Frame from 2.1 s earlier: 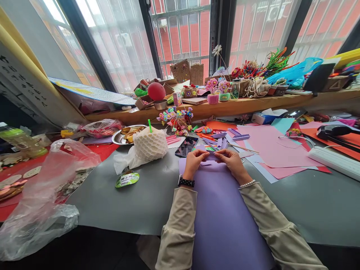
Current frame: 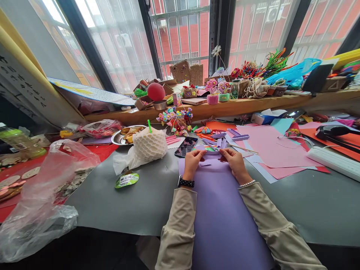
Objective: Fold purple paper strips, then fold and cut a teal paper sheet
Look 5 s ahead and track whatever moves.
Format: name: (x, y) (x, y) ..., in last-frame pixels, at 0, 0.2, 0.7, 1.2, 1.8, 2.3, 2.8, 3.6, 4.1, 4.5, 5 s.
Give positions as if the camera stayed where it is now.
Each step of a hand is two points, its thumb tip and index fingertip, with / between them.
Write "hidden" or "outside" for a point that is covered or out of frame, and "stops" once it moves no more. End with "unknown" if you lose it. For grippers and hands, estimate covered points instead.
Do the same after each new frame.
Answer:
left hand: (207, 150)/(206, 154) (205, 149)/(204, 153) (212, 156)/(211, 157) (212, 156)/(211, 156) (212, 155)/(209, 155) (209, 152)/(207, 151) (206, 151)/(203, 151) (205, 152)/(204, 150) (206, 150)/(206, 152) (206, 151)/(205, 152) (211, 154)/(209, 154)
right hand: (220, 150)/(219, 152) (222, 148)/(221, 151) (217, 153)/(217, 152) (219, 151)/(217, 152) (215, 155)/(215, 156) (215, 154)/(216, 155) (218, 152)/(217, 153) (219, 153)/(215, 150) (219, 154)/(214, 152) (218, 153)/(214, 151) (214, 157)/(211, 155)

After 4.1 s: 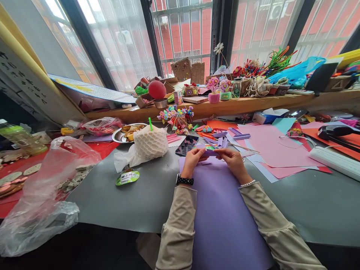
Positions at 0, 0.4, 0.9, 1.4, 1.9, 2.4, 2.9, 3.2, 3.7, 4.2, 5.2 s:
left hand: (207, 148)/(206, 151) (207, 149)/(206, 150) (212, 152)/(210, 153) stops

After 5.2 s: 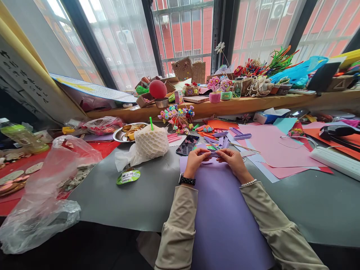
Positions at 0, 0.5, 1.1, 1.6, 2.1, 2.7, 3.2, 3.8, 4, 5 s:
folded purple paper strip: (214, 154) (215, 154) (213, 154) (210, 152) (213, 156) (214, 159) (217, 163) (218, 161) (217, 154) (217, 152)
left hand: (212, 153)/(210, 152) (211, 153)/(210, 152) (210, 152)/(207, 149) (206, 147)/(203, 146) (213, 152)/(212, 154) (214, 153)/(209, 158) (219, 160)/(215, 165) (222, 164)/(217, 167) (219, 157)/(216, 159) (218, 157)/(215, 157)
right hand: (218, 152)/(217, 153) (220, 149)/(217, 152) (218, 152)/(217, 153) (216, 154)/(216, 155) (215, 155)/(216, 160) (215, 155)/(217, 162) (217, 154)/(216, 158) (219, 151)/(219, 155) (223, 148)/(222, 151) (221, 149)/(222, 156)

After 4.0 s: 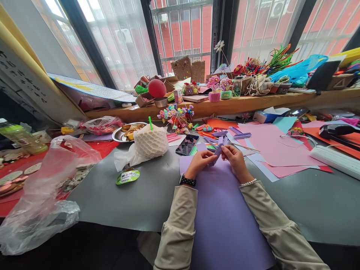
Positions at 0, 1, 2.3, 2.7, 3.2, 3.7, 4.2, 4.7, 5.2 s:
folded purple paper strip: (217, 154) (216, 152) (217, 154) (211, 150) (213, 149) (216, 146) (220, 150) (216, 150) (215, 152)
left hand: (218, 157)/(215, 158) (218, 156)/(215, 157) (220, 159)/(218, 164) (214, 152)/(213, 154) (214, 151)/(213, 153) (217, 155)/(213, 153) (216, 155)/(216, 155) (213, 154)/(213, 147) (211, 151)/(211, 149)
right hand: (223, 147)/(221, 151) (220, 149)/(221, 156) (221, 148)/(222, 157) (215, 154)/(214, 158) (215, 153)/(216, 157) (217, 151)/(219, 156) (223, 147)/(225, 139) (221, 149)/(221, 143) (220, 149)/(218, 145)

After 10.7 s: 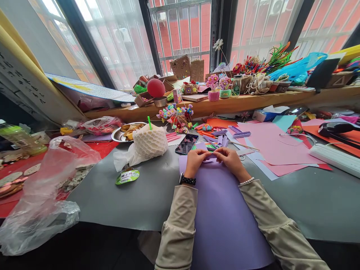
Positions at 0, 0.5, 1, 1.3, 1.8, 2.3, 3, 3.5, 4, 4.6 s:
left hand: (211, 153)/(211, 154) (209, 149)/(208, 151) (210, 148)/(211, 148) (213, 154)/(212, 150) (212, 153)/(212, 152) (212, 152)/(211, 149) (214, 153)/(211, 153) (212, 152)/(209, 151) (206, 147)/(204, 146) (210, 150)/(209, 150)
right hand: (215, 153)/(214, 154) (218, 150)/(216, 143) (217, 151)/(217, 152) (218, 150)/(218, 151) (217, 150)/(218, 152) (218, 149)/(218, 150) (218, 150)/(219, 144) (220, 147)/(218, 146) (218, 150)/(217, 149) (217, 151)/(215, 148)

